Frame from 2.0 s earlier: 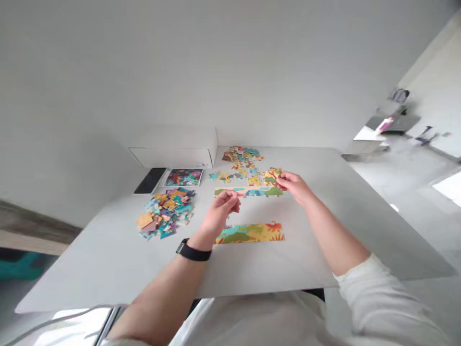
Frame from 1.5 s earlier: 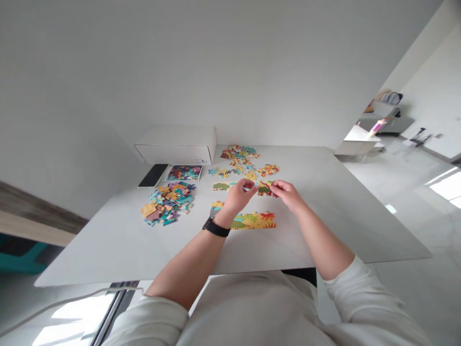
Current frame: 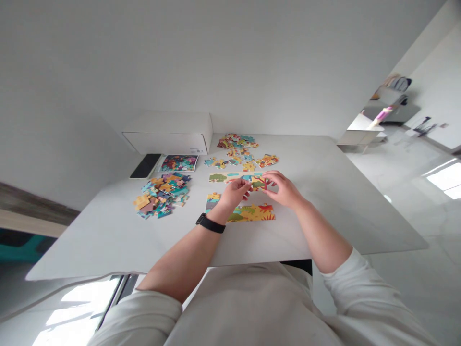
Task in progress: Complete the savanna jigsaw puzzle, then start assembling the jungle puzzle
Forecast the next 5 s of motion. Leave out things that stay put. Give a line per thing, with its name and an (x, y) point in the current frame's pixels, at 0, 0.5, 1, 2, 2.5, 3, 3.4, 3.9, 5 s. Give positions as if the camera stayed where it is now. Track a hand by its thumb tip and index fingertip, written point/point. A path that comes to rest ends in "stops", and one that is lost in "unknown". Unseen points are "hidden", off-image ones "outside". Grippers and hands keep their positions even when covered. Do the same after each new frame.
green and brown tree puzzle piece: (258, 184) (271, 185) (271, 184) (270, 185) (270, 184) (271, 185) (271, 184) (272, 186) (274, 194)
left hand: (255, 182)/(249, 187) (265, 202)/(269, 193) (273, 208)/(275, 197) (273, 208)/(274, 197) (273, 208)/(275, 197) (273, 207)/(274, 196) (272, 206)/(272, 195) (271, 206)/(272, 196) (268, 219)/(270, 207)
right hand: (265, 190)/(260, 179) (276, 189)/(273, 185) (275, 190)/(271, 185) (275, 189)/(270, 186) (275, 188)/(271, 184) (274, 188)/(272, 184) (276, 188)/(273, 181) (274, 185)/(273, 175) (276, 191)/(274, 187)

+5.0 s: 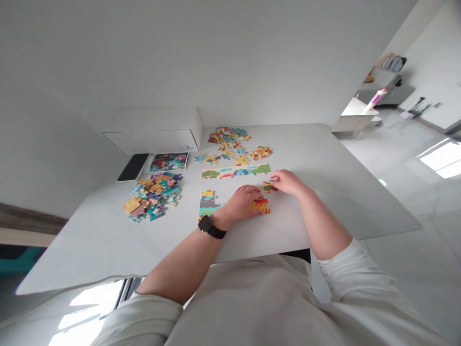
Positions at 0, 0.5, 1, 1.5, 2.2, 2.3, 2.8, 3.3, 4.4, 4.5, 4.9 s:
orange and yellow edge puzzle piece: hidden hidden hidden (261, 154) (262, 152) (262, 152) (271, 143) (262, 150) (232, 144) stops
left hand: (264, 212)/(265, 200) (262, 213)/(265, 200) (235, 159)/(240, 163) (210, 132)/(214, 153) (203, 135)/(206, 133) (209, 139)/(208, 133) (214, 141)/(216, 139) (221, 143)/(224, 141) (231, 143)/(228, 145) stops
right hand: (271, 184)/(269, 180) (270, 193)/(267, 183) (276, 172)/(273, 165) (254, 147)/(253, 142) (261, 157)/(261, 146) (262, 160)/(261, 150) (272, 142)/(273, 141) (257, 155)/(258, 146) (237, 141)/(240, 139) (236, 146)/(238, 141) (232, 145)/(238, 147)

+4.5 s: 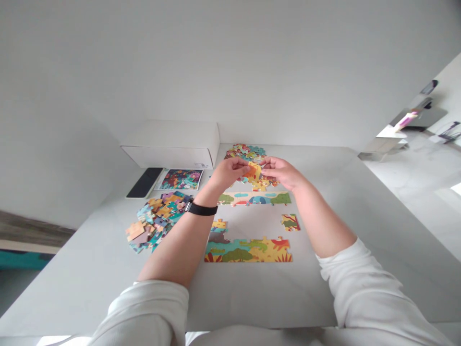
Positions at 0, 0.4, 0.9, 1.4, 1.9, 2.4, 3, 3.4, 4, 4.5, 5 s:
orange and yellow edge puzzle piece: (253, 171) (255, 174) (258, 177) (285, 206) (297, 239) (301, 245) stops
left hand: (252, 168)/(248, 168) (254, 169)/(252, 168) (253, 174)/(253, 175) (278, 200)/(278, 202) (285, 228)/(283, 228) (288, 242)/(281, 238) (288, 244)/(280, 238) (287, 244)/(280, 238) (289, 245)/(279, 237) (282, 227)/(279, 224) (283, 230)/(284, 226)
right hand: (259, 174)/(260, 167) (254, 173)/(259, 173) (256, 176)/(259, 170) (285, 205)/(287, 199) (297, 240)/(297, 234) (298, 245)/(302, 240) (296, 244)/(298, 238) (298, 241)/(300, 238) (304, 239)/(307, 236) (300, 227)/(295, 214) (297, 225)/(293, 213)

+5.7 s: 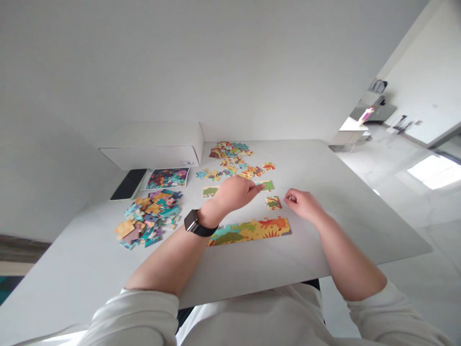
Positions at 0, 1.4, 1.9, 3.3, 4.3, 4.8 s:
yellow and brown edge puzzle piece: hidden hidden hidden (253, 175) (278, 206) (277, 208)
left hand: (263, 185)/(247, 199) (229, 161)/(221, 179) (232, 163)/(223, 179) (250, 180)/(250, 179) (268, 216)/(272, 209) (265, 214)/(272, 202)
right hand: (284, 200)/(286, 203) (264, 178)/(261, 167) (269, 167)/(268, 167) (257, 177)/(258, 174) (280, 209)/(280, 205) (280, 209)/(279, 205)

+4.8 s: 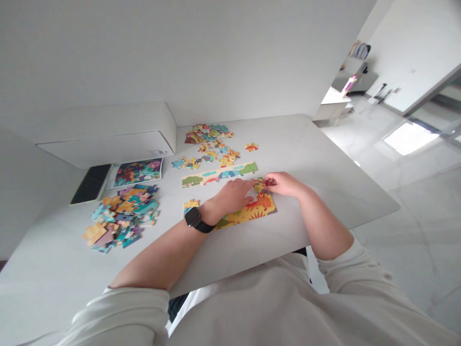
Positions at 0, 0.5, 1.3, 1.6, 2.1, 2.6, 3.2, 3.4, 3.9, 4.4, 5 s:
left hand: (250, 197)/(256, 184) (252, 199)/(256, 186) (257, 198)/(255, 184) (255, 197)/(253, 184) (256, 198)/(255, 186) (256, 196)/(255, 186) (258, 201)/(256, 186) (258, 200)/(255, 186) (258, 200)/(255, 185) (257, 200)/(255, 184) (266, 217)/(267, 200)
right hand: (265, 190)/(264, 187) (265, 190)/(264, 187) (265, 192)/(263, 186) (265, 192)/(261, 186) (265, 192)/(261, 189) (266, 192)/(260, 187) (267, 194)/(262, 189) (268, 194)/(261, 189) (266, 193)/(261, 190) (266, 193)/(260, 186) (267, 181)/(254, 179)

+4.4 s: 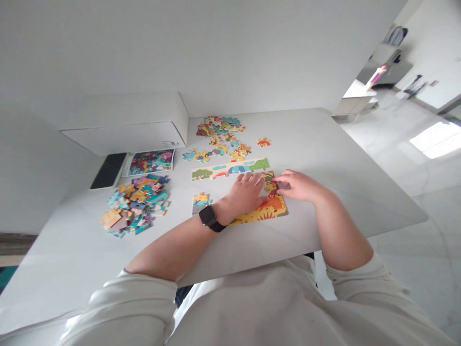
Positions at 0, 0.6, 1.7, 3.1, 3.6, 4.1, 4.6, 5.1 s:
large assembled savanna puzzle section: (242, 214) (242, 214) (242, 214) (239, 216) (242, 225) stops
left hand: (267, 197)/(266, 181) (275, 215)/(277, 199) (273, 216)/(275, 200) (205, 226)/(211, 203) (208, 232)/(212, 210) (205, 170)/(204, 162) (208, 178)/(207, 170) (210, 180)/(207, 172)
right hand: (276, 191)/(271, 183) (278, 178)/(265, 176) (275, 181)/(263, 179) (269, 193)/(263, 181) (272, 200)/(264, 188) (280, 162)/(275, 156) (265, 166)/(261, 164) (270, 172)/(263, 166)

